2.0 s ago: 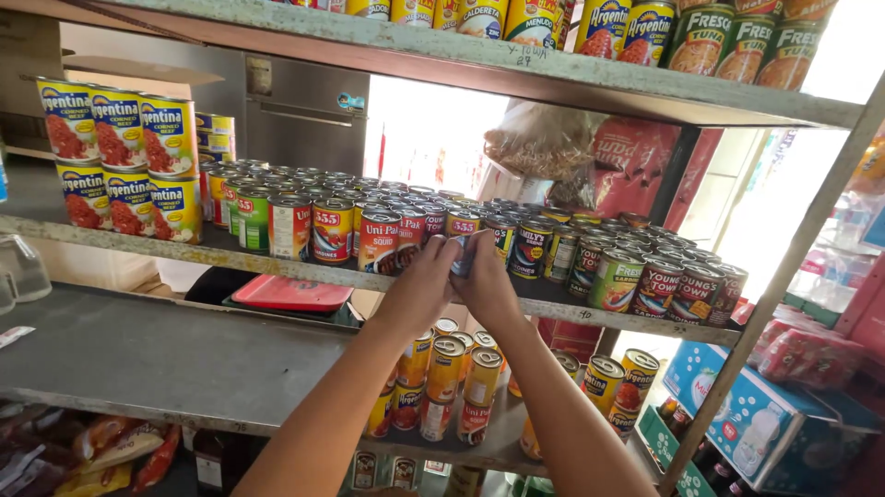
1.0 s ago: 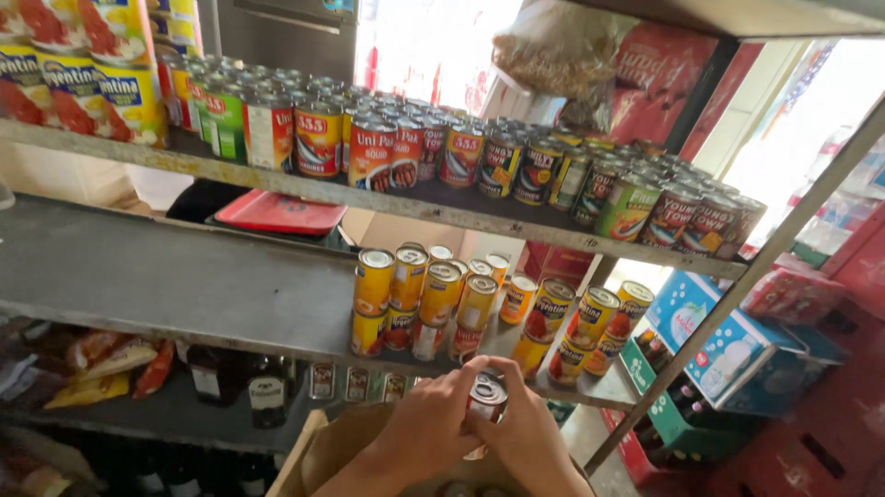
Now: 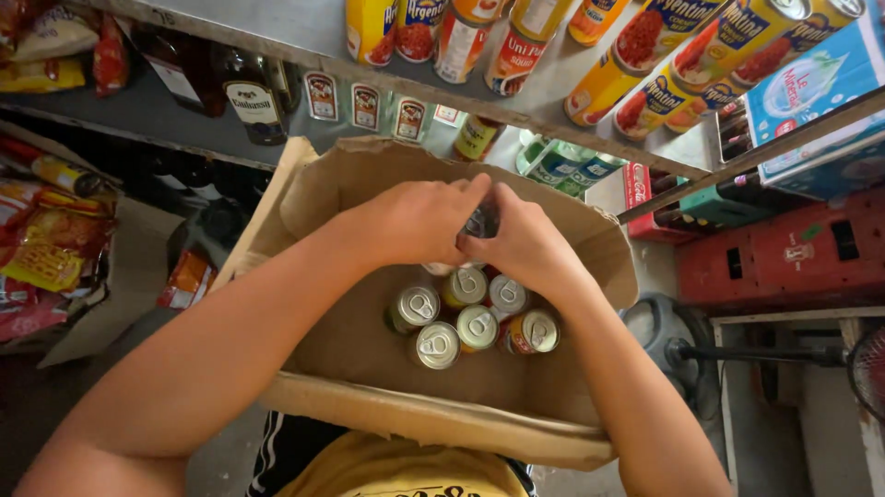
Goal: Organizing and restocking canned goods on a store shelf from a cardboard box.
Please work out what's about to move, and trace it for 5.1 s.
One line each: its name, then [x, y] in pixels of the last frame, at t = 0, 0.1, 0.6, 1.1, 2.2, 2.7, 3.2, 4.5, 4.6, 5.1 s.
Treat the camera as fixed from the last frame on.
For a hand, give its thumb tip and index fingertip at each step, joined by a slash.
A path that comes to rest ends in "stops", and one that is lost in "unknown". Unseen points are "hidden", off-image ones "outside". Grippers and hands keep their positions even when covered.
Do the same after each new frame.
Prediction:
dark red sardine can: [478, 221] [472, 223] [439, 254] [432, 253] hidden hidden [391, 229] stops
green can with pull tab: [413, 308] [413, 308] [413, 308] [404, 320] [340, 223] stops
yellow and red can: [465, 287] [465, 287] [465, 287] [465, 287] [451, 287] [450, 290] [442, 275] [429, 242] stops
red can with gold lid: [440, 266] hidden hidden hidden hidden [461, 247] hidden [465, 250] stops
red can with silver lid: [506, 295] [506, 295] [506, 295] [506, 295] hidden hidden hidden [498, 260] stops
left hand: [463, 256]/[479, 183] [451, 264]/[472, 186] [416, 299]/[410, 263] [424, 318]/[426, 308] [439, 264]/[454, 237] [393, 235]/[398, 224] [421, 348]/[424, 324] [366, 270]/[356, 262] [356, 257]/[343, 252] [375, 241]/[369, 236]
right hand: [460, 243]/[481, 205] [452, 248]/[474, 206] [451, 255]/[450, 226] [461, 273]/[448, 238] [470, 307]/[461, 250] [457, 305]/[447, 265] [442, 299]/[442, 257] [506, 298]/[536, 233] [512, 292]/[539, 223] [492, 267]/[511, 241]

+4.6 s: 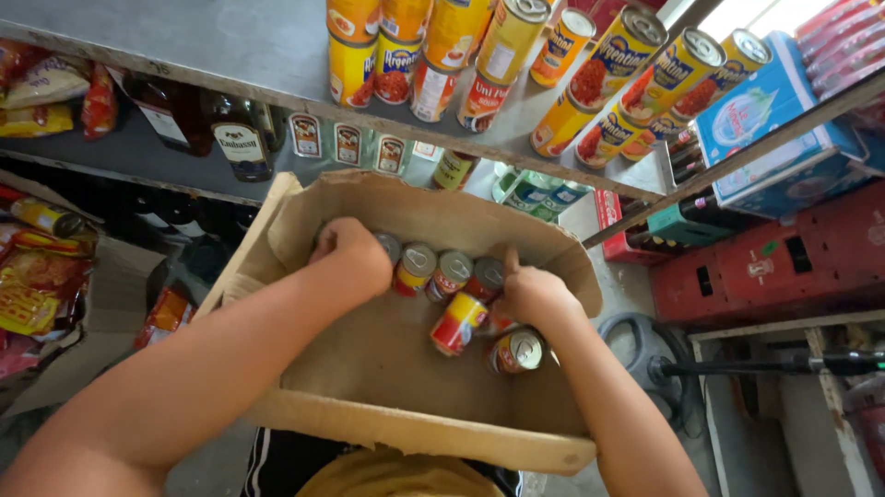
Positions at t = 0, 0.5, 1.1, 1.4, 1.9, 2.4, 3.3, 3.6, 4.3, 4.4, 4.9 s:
red and yellow sardine can: [458, 323] [458, 323] [458, 323] [458, 323] [458, 323] [458, 323] [466, 319] [463, 321] [444, 328] [442, 317] [439, 294]
light green sardine can: hidden hidden outside outside outside outside [420, 302] [395, 312] hidden hidden hidden
left hand: [349, 286]/[336, 282] [367, 269]/[361, 265] [527, 61]/[541, 4] outside outside [788, 90]/outside [403, 317]/[429, 275] [390, 295]/[389, 285] [403, 299]/[415, 274] [408, 292]/[416, 275] [411, 288]/[415, 273]
right hand: [499, 312]/[520, 246] [479, 288]/[494, 264] outside outside outside [840, 32]/outside [473, 317]/[473, 287] [469, 367]/[438, 325] [471, 335]/[444, 314] [460, 335]/[446, 296] [447, 308]/[446, 270]

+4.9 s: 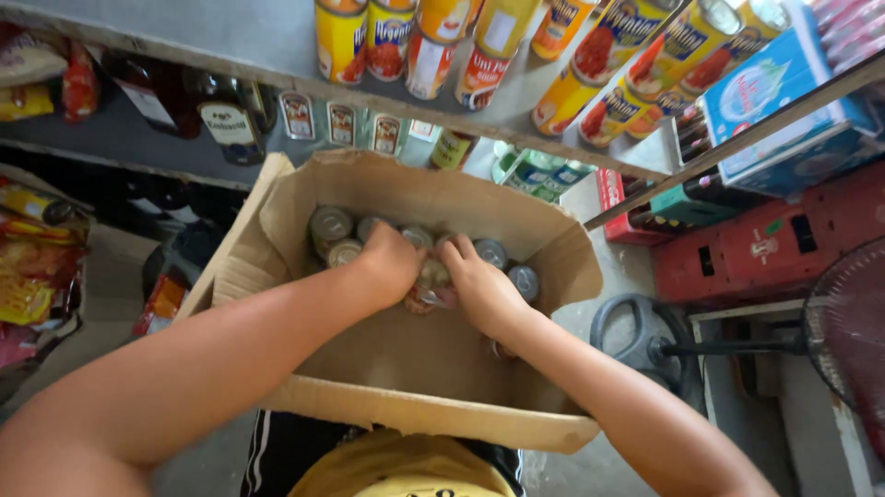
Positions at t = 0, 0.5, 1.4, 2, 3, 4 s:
red and yellow sardine can: [433, 280] [429, 299] stops
pale yellow can: hidden [513, 7] [546, 8] [509, 208] [465, 290] [472, 306]
left hand: [405, 274]/[409, 259] [453, 172]/[474, 136] [511, 63]/[526, 14] [469, 209]/[473, 191] [430, 289]/[454, 262] [590, 129]/[643, 33]
right hand: [440, 295]/[439, 256] [515, 161]/[526, 112] [520, 30]/[554, 24] [507, 211]/[543, 185] [468, 309]/[476, 258] [639, 98]/outside

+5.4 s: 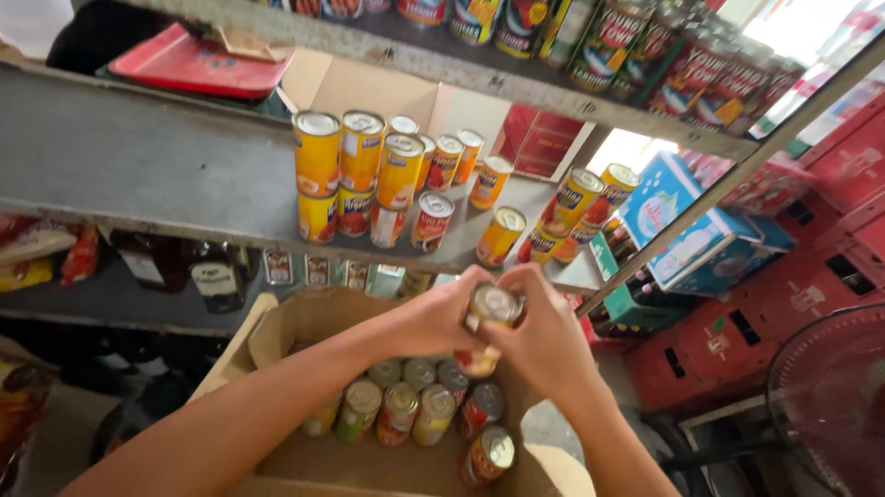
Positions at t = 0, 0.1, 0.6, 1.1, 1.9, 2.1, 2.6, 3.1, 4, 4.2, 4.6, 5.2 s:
yellow Argentina can: [488, 326] [481, 347] [443, 428] [431, 436] [411, 421] [411, 421] [411, 421] [411, 421] [411, 421] [411, 421] [411, 421] [396, 443]
yellow-orange Argentina can: [400, 170] [400, 170] [400, 170] [400, 170] [400, 170] [400, 170] [400, 170] [391, 166] [429, 244] [409, 321] [321, 408] [276, 421]
left hand: [481, 346]/[493, 280] [474, 370]/[488, 307] [436, 454]/[441, 405] [416, 460]/[431, 418] [405, 269]/[408, 222] [386, 207]/[381, 146] [365, 173]/[354, 116] [352, 169]/[361, 120] [434, 274]/[433, 183] [432, 337]/[423, 254] [327, 417]/[328, 376] [288, 418]/[305, 370]
right hand: [486, 321]/[509, 285] [475, 346]/[496, 307] [440, 431]/[457, 392] [447, 437]/[451, 415] [449, 312]/[456, 276] [430, 240]/[442, 182] [391, 193]/[410, 129] [396, 176]/[414, 153] [440, 258]/[454, 239] [436, 323]/[437, 303] [392, 410]/[390, 384] [387, 448]/[383, 426]

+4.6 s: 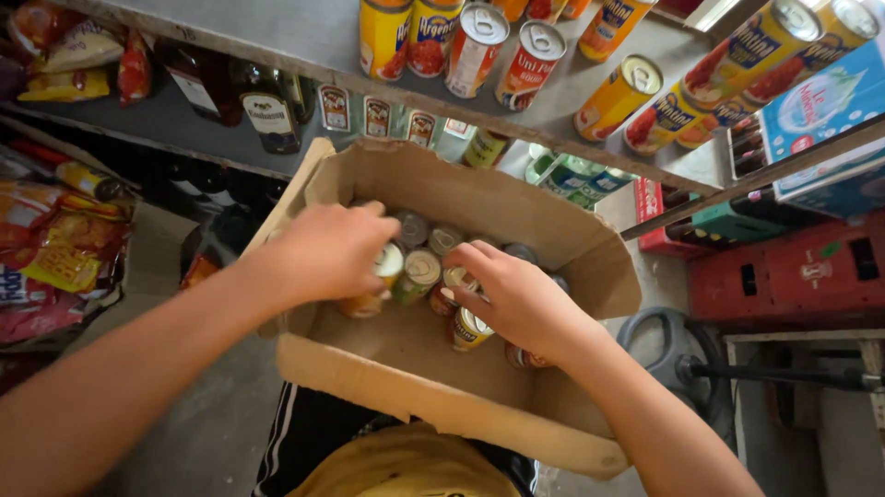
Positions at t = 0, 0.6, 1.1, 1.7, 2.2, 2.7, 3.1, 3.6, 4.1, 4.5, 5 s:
pale yellow can: [495, 285] [495, 285] [495, 285] [495, 285] [495, 285] [495, 285] [495, 285] [495, 285] [495, 285] [495, 285] [484, 301]
yellow Argentina can: [472, 327] [452, 334] [461, 336] [473, 325] [473, 325] [473, 325] [473, 325] [473, 325] [467, 318] [461, 320] [430, 319]
yellow-orange Argentina can: [373, 276] [326, 277] [333, 289] [331, 270] stops
red Uni-Pak squid can: [530, 65] [530, 65] [530, 65] [530, 65] [536, 54] [528, 104] [507, 155] [426, 279] hidden hidden hidden
left hand: [378, 286]/[383, 244] [339, 276]/[359, 231] [351, 274]/[367, 234] [519, 54]/outside [496, 89]/[534, 49] [510, 110]/[537, 74] [534, 140]/[532, 110] [421, 295]/[447, 250] [387, 305]/[414, 264] [385, 334]/[412, 272] [425, 352]/[474, 265]
right hand: [450, 295]/[451, 267] [438, 329]/[436, 307] [448, 327]/[447, 305] [529, 125]/[549, 65] [539, 108]/[559, 55] [523, 114]/[550, 95] [514, 147]/[552, 121] [489, 307]/[493, 274] [490, 340]/[464, 287] [481, 342]/[460, 295] [473, 325]/[480, 290]

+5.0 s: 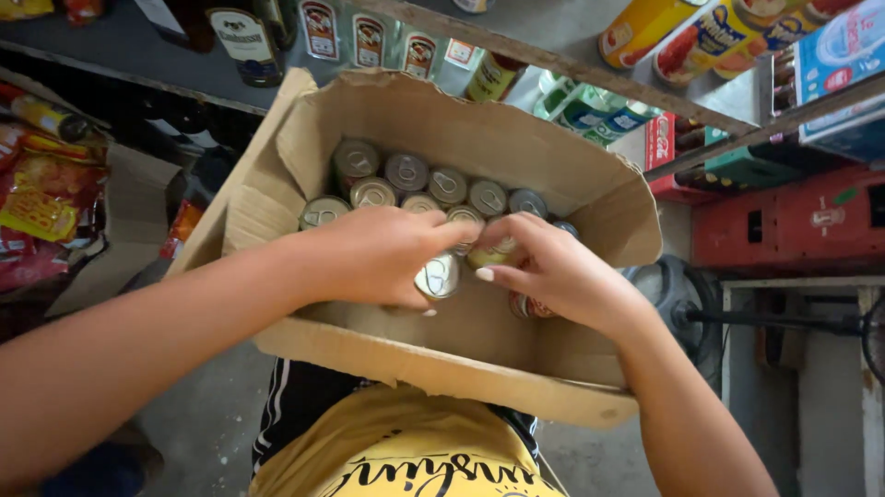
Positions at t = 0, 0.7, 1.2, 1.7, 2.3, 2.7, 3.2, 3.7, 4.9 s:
red and orange can: [530, 304] [501, 286] [419, 285] [370, 300] [376, 294] [376, 294] [376, 294] [376, 294] hidden
yellow Argentina can: [436, 277] hidden hidden hidden [315, 264] stops
yellow Argentina can: [647, 28] [647, 28] [647, 28] [647, 28] [647, 28] [675, 9] [675, 31] [661, 83] hidden
left hand: [430, 309]/[486, 212] [317, 286]/[356, 225] [408, 324]/[431, 224] [349, 279]/[383, 250] [546, 110]/[586, 37] [661, 47]/outside [672, 60]/[687, 15] [671, 123]/outside [410, 290]/[433, 282]
right hand: [482, 277]/[490, 238] [501, 296]/[512, 252] [404, 317]/[408, 240] [443, 288]/[430, 246] [670, 62]/[711, 5] [700, 44]/outside [686, 39]/[724, 36] [682, 87]/[752, 72] [484, 302]/[470, 273]

